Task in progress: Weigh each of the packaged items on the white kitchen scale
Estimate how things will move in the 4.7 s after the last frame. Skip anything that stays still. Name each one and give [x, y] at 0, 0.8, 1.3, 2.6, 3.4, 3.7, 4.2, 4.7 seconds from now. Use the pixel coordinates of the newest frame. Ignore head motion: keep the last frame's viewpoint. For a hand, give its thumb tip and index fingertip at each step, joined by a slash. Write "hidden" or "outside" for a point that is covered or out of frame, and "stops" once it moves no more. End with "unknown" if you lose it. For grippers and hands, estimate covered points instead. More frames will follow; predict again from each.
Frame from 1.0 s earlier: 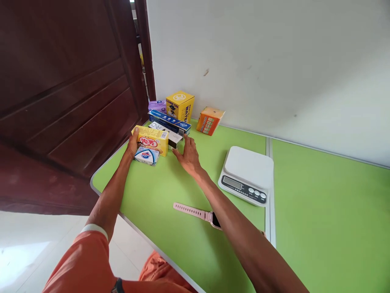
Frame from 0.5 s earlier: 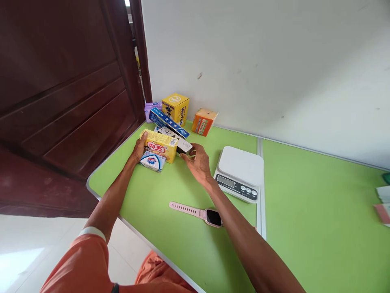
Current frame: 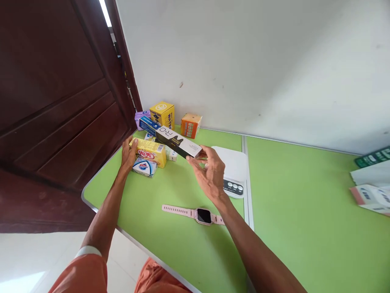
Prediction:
black and white long box: [178, 143] [228, 156] [224, 159] [224, 158] [223, 157] [222, 157] [224, 158] [298, 183]
right hand: [187, 155]/[194, 148] [257, 171]/[258, 159] [256, 171]/[253, 160] [263, 174]/[252, 171] [263, 173]/[253, 162] [259, 172]/[251, 162] [258, 172]/[252, 162] [385, 209]/[360, 189]

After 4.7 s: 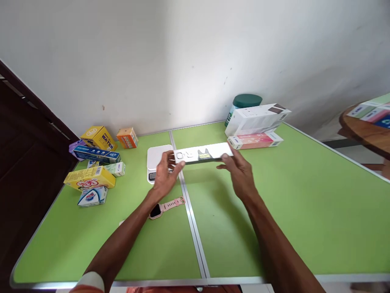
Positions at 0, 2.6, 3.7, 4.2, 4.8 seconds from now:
black and white long box: [202, 154] [260, 151] stops
yellow snack box: [90, 177] [91, 180] [166, 149] [156, 152] [156, 152]
left hand: [184, 160]/[176, 153] [85, 185]/[85, 180] [155, 151]/[150, 145] [146, 157]/[141, 150] [141, 161]/[143, 156]
right hand: [221, 153]/[217, 145] [105, 186]/[104, 171] [176, 153]/[177, 141] [171, 152]/[173, 143] [185, 152]/[180, 154]

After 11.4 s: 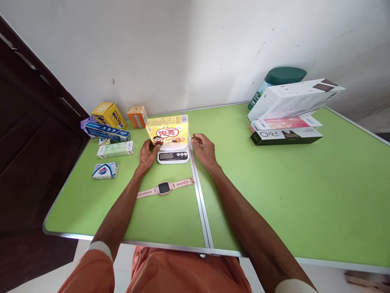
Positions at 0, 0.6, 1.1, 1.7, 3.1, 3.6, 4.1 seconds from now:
yellow snack box: [168, 131] [168, 131] [168, 131] [229, 126] [322, 143] stops
white and blue soap box: [105, 171] [105, 171] [105, 171] [105, 171] [105, 171] [112, 172] [114, 175]
left hand: [160, 144]/[156, 142] [160, 144]/[156, 143] [162, 144]/[157, 140] [202, 144]/[195, 137] [161, 171]/[159, 160] [121, 178]/[104, 165] [115, 184]/[109, 171]
right hand: [190, 140]/[190, 137] [190, 138]/[189, 137] [187, 136]/[183, 133] [246, 137]/[236, 130] [235, 155]/[228, 144] [126, 160]/[123, 144] [127, 179]/[119, 167]

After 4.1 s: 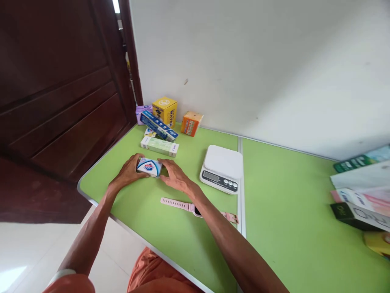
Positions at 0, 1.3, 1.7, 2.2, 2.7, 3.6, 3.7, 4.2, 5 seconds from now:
white and blue soap box: [149, 167] [226, 163] [226, 162] [226, 162] [226, 162] [227, 162] [227, 162] [226, 162] [222, 158]
left hand: [147, 175]/[145, 160] [220, 165]/[209, 145] [217, 165]/[209, 148] [215, 163]/[208, 151] [214, 163]/[208, 151] [215, 165]/[207, 151] [215, 165]/[208, 151] stops
right hand: [160, 176]/[156, 161] [255, 167]/[254, 158] [258, 169]/[249, 160] [260, 169]/[248, 163] [259, 169]/[246, 164] [248, 170]/[244, 162] [247, 170]/[243, 162] [238, 168]/[244, 156] [222, 166]/[228, 151]

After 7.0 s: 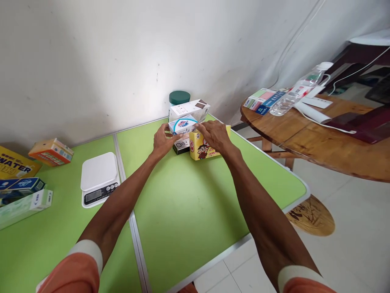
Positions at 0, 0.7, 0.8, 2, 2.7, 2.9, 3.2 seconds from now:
white and blue soap box: [183, 126] [189, 134] [189, 134] hidden [184, 137] stops
pale green and white long box: [24, 208] [24, 208] [24, 208] [29, 212] [68, 187] [99, 170] [101, 168]
left hand: [183, 135]/[172, 126] [184, 145]/[176, 134] [182, 148]/[173, 135] [33, 222]/[10, 211] [58, 204]/[42, 189] [90, 184]/[79, 170] [86, 182]/[74, 169]
right hand: [194, 123]/[196, 130] [198, 125]/[196, 132] [199, 126]/[197, 132] [47, 212]/[40, 199] [88, 188]/[79, 173] [112, 174]/[109, 158] [110, 170]/[119, 152]

